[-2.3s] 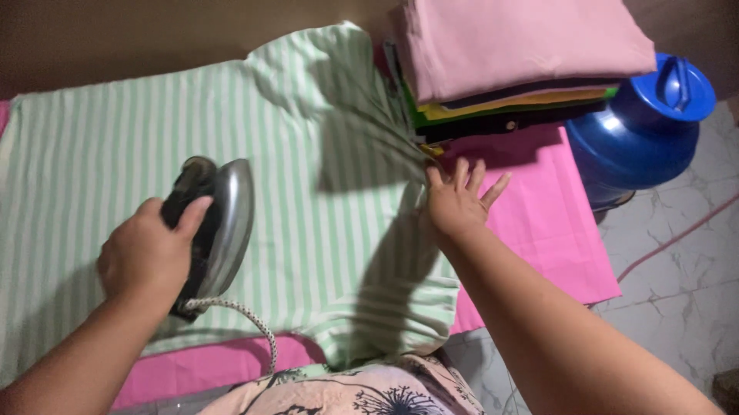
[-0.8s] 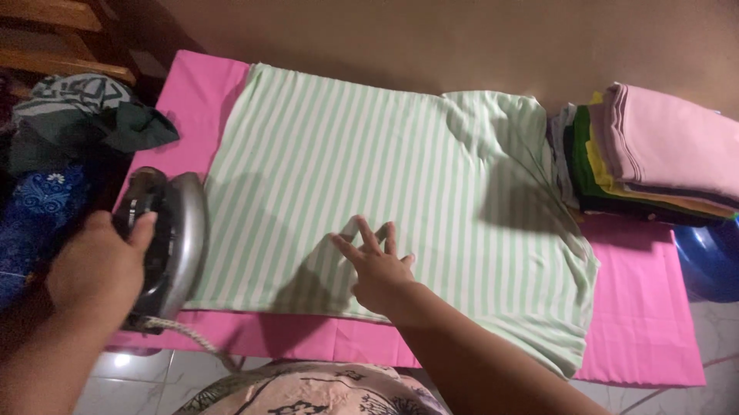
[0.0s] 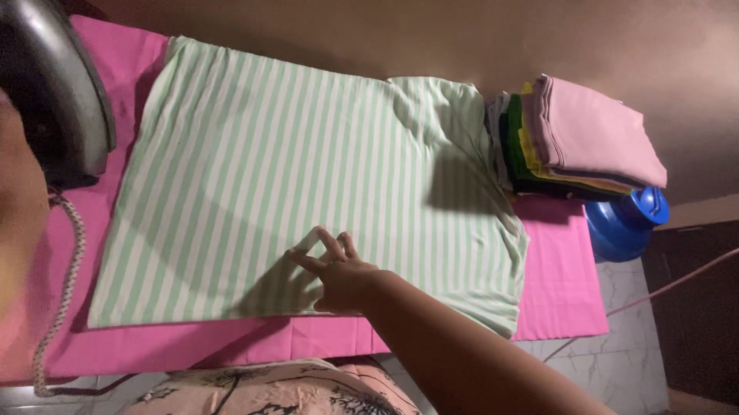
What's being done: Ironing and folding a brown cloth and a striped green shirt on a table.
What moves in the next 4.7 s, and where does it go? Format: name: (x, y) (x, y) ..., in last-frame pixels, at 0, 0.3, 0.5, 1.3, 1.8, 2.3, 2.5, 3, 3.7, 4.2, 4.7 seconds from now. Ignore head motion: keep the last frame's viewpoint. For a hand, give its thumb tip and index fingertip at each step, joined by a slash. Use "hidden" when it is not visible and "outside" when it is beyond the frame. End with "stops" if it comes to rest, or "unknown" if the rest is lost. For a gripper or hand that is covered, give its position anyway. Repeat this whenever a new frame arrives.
black and silver clothes iron: (36, 213) (21, 194) (11, 180) (8, 180) (67, 204) stops
green and white striped shirt: (314, 196) (314, 196) (314, 196) (314, 196) (314, 196) (313, 207) (314, 191) (314, 164) (319, 170) (323, 172) (317, 175)
right hand: (318, 311)/(287, 255) (312, 316)/(284, 256) (310, 321)/(287, 257) (320, 335)/(302, 270) (391, 372)/(366, 298) (462, 342)/(467, 332) (483, 276)/(480, 261) (507, 175)/(504, 175) (489, 247)/(505, 255) (517, 255)/(519, 262) (495, 260)/(493, 270)

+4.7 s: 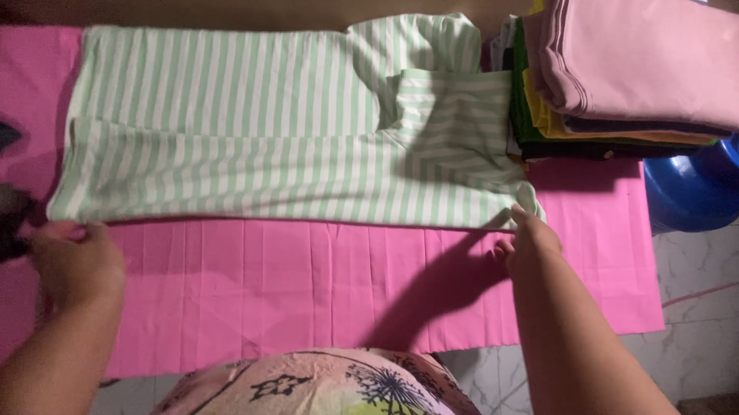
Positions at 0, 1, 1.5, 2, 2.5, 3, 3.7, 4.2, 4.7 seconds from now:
green and white striped shirt: (296, 127) (304, 62) (279, 149) (286, 160) (279, 156) (269, 172) (272, 162) (269, 172) (272, 180)
right hand: (515, 206)/(514, 218) (689, 52)/(666, 31) (531, 237)/(524, 233) (531, 238)/(550, 219) (460, 108)/(463, 99) (427, 29)/(425, 42) outside (430, 41)/(441, 50) (471, 210)/(454, 207)

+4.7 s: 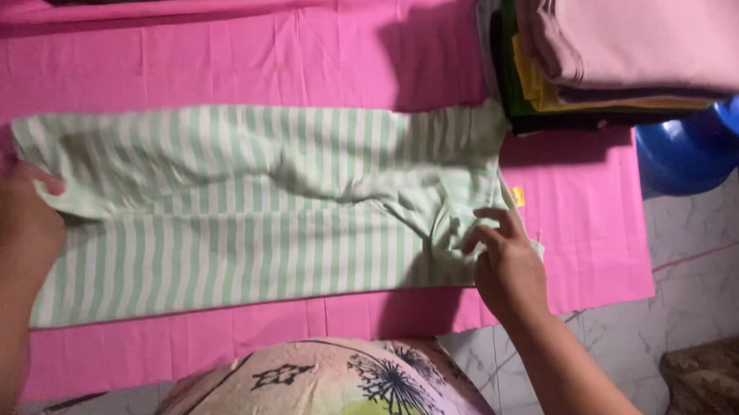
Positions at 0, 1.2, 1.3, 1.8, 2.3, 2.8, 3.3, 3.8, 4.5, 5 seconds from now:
green and white striped shirt: (277, 207) (280, 206) (276, 206) (288, 213) (289, 218) (288, 203) (286, 202) (301, 203) stops
right hand: (491, 242)/(472, 239) (460, 206)/(490, 196) (437, 242)/(452, 215) (430, 214)/(454, 190) (447, 248)/(459, 234) (506, 127)/(517, 141) (480, 129)/(503, 136) (500, 134)/(529, 151) (337, 173)/(343, 121) (294, 236)/(290, 172)

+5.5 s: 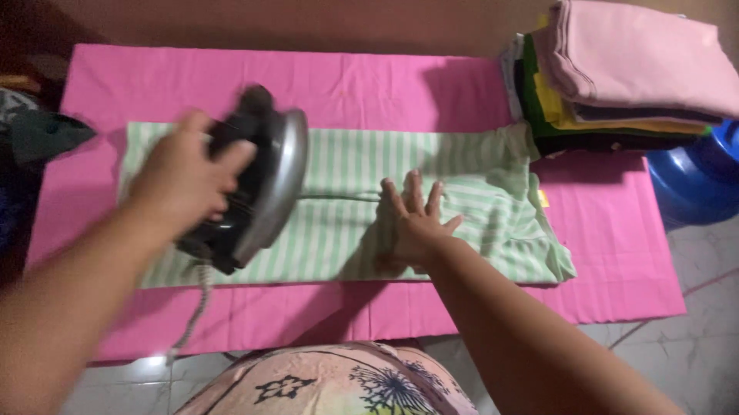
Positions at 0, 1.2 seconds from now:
black and silver clothes iron: (248, 182) (208, 146)
left hand: (245, 145)/(217, 136) (207, 114)/(179, 117)
right hand: (373, 263)/(391, 177) (403, 200)/(428, 159)

